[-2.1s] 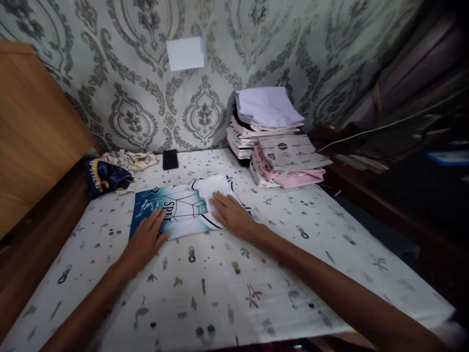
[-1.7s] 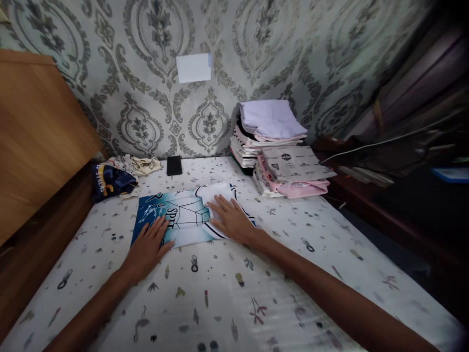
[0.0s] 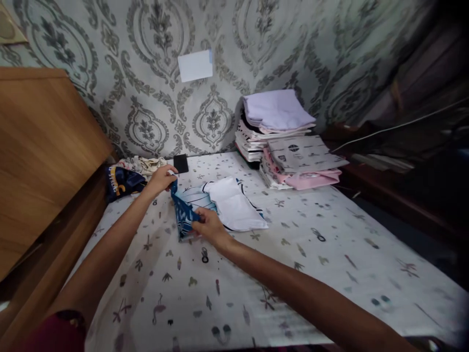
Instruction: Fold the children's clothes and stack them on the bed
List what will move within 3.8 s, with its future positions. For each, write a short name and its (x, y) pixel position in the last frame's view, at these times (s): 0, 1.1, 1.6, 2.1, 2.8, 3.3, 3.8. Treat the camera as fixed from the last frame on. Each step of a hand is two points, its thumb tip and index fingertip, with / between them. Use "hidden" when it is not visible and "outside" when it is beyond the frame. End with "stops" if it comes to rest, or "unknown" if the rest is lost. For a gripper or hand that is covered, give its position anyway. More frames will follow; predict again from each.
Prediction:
teal and white spider-print shirt: (214, 206) (219, 207) (219, 207) (218, 208) (224, 203) (238, 205) (238, 202)
left hand: (177, 179)/(177, 175) (197, 183)/(198, 179) (204, 205)/(201, 192) (184, 187)/(186, 182) (188, 176)/(185, 175) (236, 170)/(234, 169) (224, 173)/(225, 173)
right hand: (189, 225)/(191, 221) (213, 225)/(212, 215) (195, 235)/(198, 213) (191, 240)/(190, 225) (207, 221)/(205, 219) (260, 217)/(265, 213) (254, 216)/(249, 210)

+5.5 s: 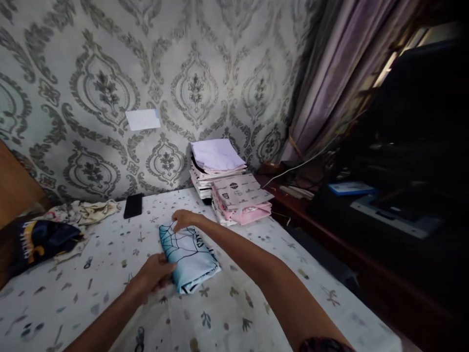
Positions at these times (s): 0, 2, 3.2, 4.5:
teal and white spider-print shirt: (188, 256) (246, 186) (237, 191) (237, 191)
cream Ray-Ban print T-shirt: (95, 210) (99, 209) (160, 271) (169, 318)
right hand: (174, 232)/(173, 225) (226, 187)/(227, 179) (158, 265)/(158, 253) (163, 255)/(157, 256)

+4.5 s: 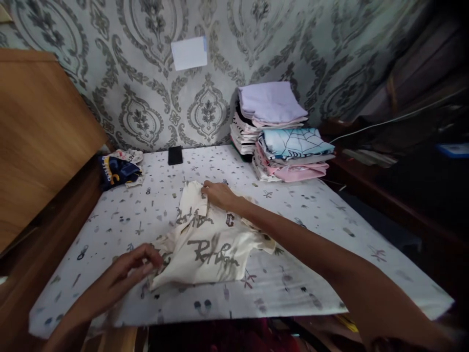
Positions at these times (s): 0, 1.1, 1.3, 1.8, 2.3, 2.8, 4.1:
cream Ray-Ban print T-shirt: (209, 240) (197, 268) (199, 234) (200, 231) (199, 245) (204, 239) (201, 222)
left hand: (152, 260)/(159, 263) (50, 107)/(65, 109) (141, 159)/(141, 160) (151, 231)/(145, 234) (142, 261)/(133, 267) (164, 184)/(160, 184) (173, 191)/(168, 181)

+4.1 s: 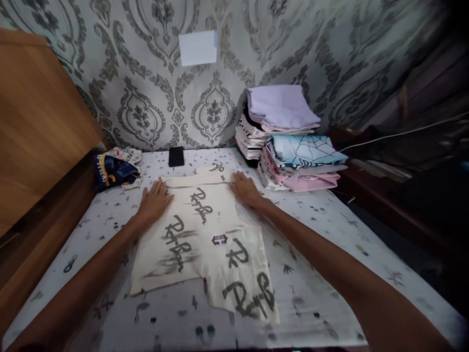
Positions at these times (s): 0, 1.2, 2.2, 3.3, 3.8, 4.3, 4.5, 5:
cream Ray-Ban print T-shirt: (202, 233) (201, 242) (198, 214) (194, 211) (197, 215) (197, 216) (196, 211) (197, 220)
left hand: (173, 197)/(168, 186) (137, 286)/(149, 285) (153, 227)/(149, 220) (179, 215)/(175, 199) (177, 195)/(174, 184) (163, 179)/(165, 178) (161, 178)/(160, 181) (158, 204)/(159, 206)
right hand: (226, 186)/(228, 177) (274, 293)/(258, 295) (258, 233)/(250, 223) (212, 214)/(214, 197) (214, 190)/(211, 182) (220, 166)/(222, 166) (226, 164)/(227, 165) (241, 203)/(239, 205)

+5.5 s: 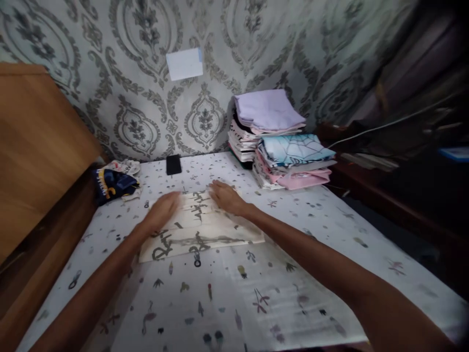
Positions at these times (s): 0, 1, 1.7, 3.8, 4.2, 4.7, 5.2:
cream Ray-Ban print T-shirt: (196, 224) (196, 221) (200, 219) (216, 221) (242, 220) (252, 224) (246, 218)
left hand: (178, 203)/(178, 196) (160, 208)/(161, 199) (154, 200)/(152, 196) (181, 198)/(175, 199) (208, 178)/(207, 174) (240, 183)/(238, 182) (237, 195)/(237, 187)
right hand: (215, 194)/(211, 187) (183, 235)/(182, 219) (159, 246)/(153, 241) (183, 249)/(178, 247) (230, 237)/(216, 221) (264, 237)/(254, 230) (235, 259)/(226, 243)

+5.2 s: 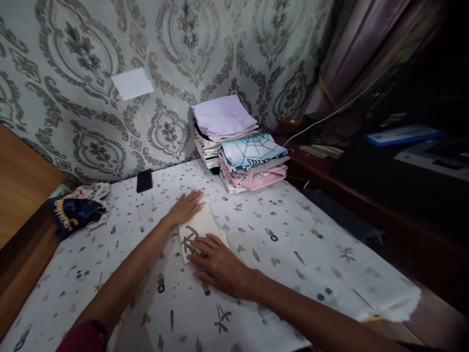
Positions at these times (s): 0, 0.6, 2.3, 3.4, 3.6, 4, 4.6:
cream Ray-Ban print T-shirt: (201, 230) (198, 229) hidden (244, 152) stops
white T-shirt with colorful doodles: (92, 192) (92, 192) (95, 192) (144, 234) (166, 235) (172, 231) (143, 198)
left hand: (202, 204)/(205, 195) (164, 216)/(166, 219) (124, 192)/(128, 187) (116, 292)/(127, 290) (117, 233)/(125, 228) (122, 217)/(124, 211) outside
right hand: (195, 274)/(187, 259) (195, 207)/(189, 201) unknown

